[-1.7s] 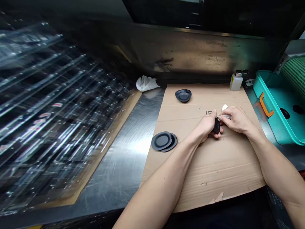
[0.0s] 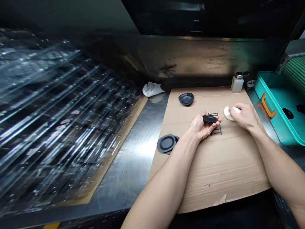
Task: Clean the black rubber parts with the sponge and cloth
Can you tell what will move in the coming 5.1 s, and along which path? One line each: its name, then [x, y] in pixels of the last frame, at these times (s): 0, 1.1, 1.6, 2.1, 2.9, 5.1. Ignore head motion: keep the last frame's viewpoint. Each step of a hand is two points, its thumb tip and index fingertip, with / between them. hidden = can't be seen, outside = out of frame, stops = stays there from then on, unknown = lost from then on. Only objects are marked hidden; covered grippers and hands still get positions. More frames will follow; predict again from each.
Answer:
black round rubber part: [210, 119] [217, 129] [210, 131] [190, 97] [190, 117] [230, 195]
left hand: [206, 113]/[218, 115] [216, 113]/[217, 119] [216, 134]/[216, 120] [198, 100]/[189, 98] [199, 113]/[192, 106] [226, 186]/[228, 186]
right hand: [231, 109]/[231, 111] [241, 106]/[241, 108] [241, 105]/[241, 105] [239, 108]/[238, 109] [239, 109]/[237, 110] outside

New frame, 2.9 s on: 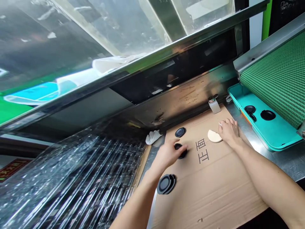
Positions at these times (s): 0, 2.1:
black round rubber part: [180, 150] [246, 219]
left hand: [187, 143]/[181, 139] [239, 208]/[243, 208]
right hand: [221, 125]/[221, 126] outside

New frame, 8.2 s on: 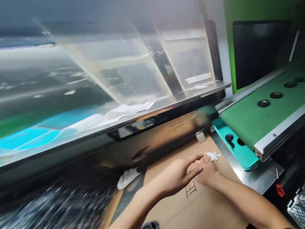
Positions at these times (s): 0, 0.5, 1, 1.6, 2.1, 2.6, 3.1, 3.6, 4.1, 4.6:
black round rubber part: [264, 103] [269, 102] [218, 128] [180, 175] [181, 175] [181, 175] [178, 177] [178, 179] [181, 176] [182, 173]
cream half-round sponge: hidden hidden hidden [189, 169] [188, 170] [198, 163] [194, 166] [195, 170] [191, 178] [189, 173]
left hand: [202, 169]/[205, 159] [262, 104]/[259, 100] [217, 127]/[213, 126] [183, 168]/[188, 164] [184, 168]/[188, 163] [180, 168]/[186, 162] [178, 168]/[181, 164] [182, 167]/[185, 165] [184, 167]/[190, 164] [183, 168]/[187, 160]

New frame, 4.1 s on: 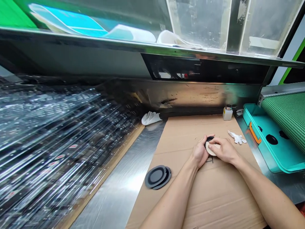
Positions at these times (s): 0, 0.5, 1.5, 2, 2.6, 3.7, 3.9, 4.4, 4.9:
black round rubber part: [209, 141] [209, 139] [211, 139] [210, 143] [203, 138] [207, 140] [200, 138] [196, 138] [201, 140]
cream half-round sponge: [211, 148] [209, 143] [212, 148] [213, 147] [221, 142] [221, 142] [221, 142] [219, 141] [219, 137]
small white cloth: [237, 137] [237, 137] [237, 137] [237, 137] [232, 134] [216, 143] [229, 134] [241, 141] [241, 141]
left hand: [207, 135]/[214, 135] [206, 136]/[211, 130] [209, 137]/[214, 133] [209, 137]/[215, 136] [198, 136]/[204, 130] [202, 136]/[209, 133] [193, 136]/[200, 132] [187, 134]/[199, 132] [191, 136]/[203, 134]
right hand: [214, 143]/[211, 143] [213, 138]/[216, 132] [213, 143]/[212, 142] [216, 139]/[215, 138] [232, 134]/[232, 134] [214, 143]/[213, 145] [227, 133]/[227, 137] [217, 142]/[219, 138] [216, 139]/[217, 133]

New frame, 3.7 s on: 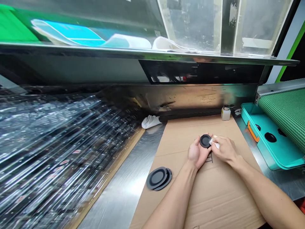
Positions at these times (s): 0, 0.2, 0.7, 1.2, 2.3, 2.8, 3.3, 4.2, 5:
black round rubber part: [205, 141] [198, 138] [195, 138] [199, 140] [209, 149] [210, 151] [210, 152] [210, 151] [201, 141]
cream half-round sponge: [219, 142] [219, 142] [218, 140] [217, 136] [212, 142] [212, 142] [213, 142] [213, 143] [219, 150]
small white cloth: [214, 142] [226, 134] [239, 140] [239, 140] [217, 144] [218, 145] [218, 146] [219, 146] [228, 135]
left hand: [200, 136]/[207, 133] [192, 136]/[198, 132] [185, 135]/[197, 132] [190, 137]/[202, 135] [207, 134]/[216, 148] [209, 134]/[216, 150] [211, 135]/[215, 150] [207, 136]/[215, 148] [196, 134]/[207, 135]
right hand: [213, 143]/[212, 145] [225, 133]/[225, 136] [215, 142]/[218, 138] [215, 139]/[215, 133] [215, 144]/[214, 146] [216, 144]/[217, 148] [216, 144]/[217, 150] [217, 143]/[217, 149] [226, 134]/[225, 136]

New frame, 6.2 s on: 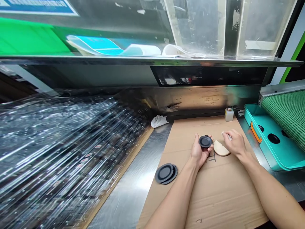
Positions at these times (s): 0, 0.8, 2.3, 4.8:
black round rubber part: [205, 141] [211, 140] [175, 171] [211, 141]
cream half-round sponge: [221, 149] [221, 149] [221, 149] [221, 135]
small white cloth: [227, 135] [230, 136] [232, 137] [242, 141]
left hand: [200, 132]/[211, 136] [220, 142]/[204, 126] [175, 178]/[179, 159] [213, 135]/[213, 136]
right hand: [224, 135]/[223, 136] [229, 135]/[228, 136] [228, 135]/[227, 136] [217, 142]/[217, 133]

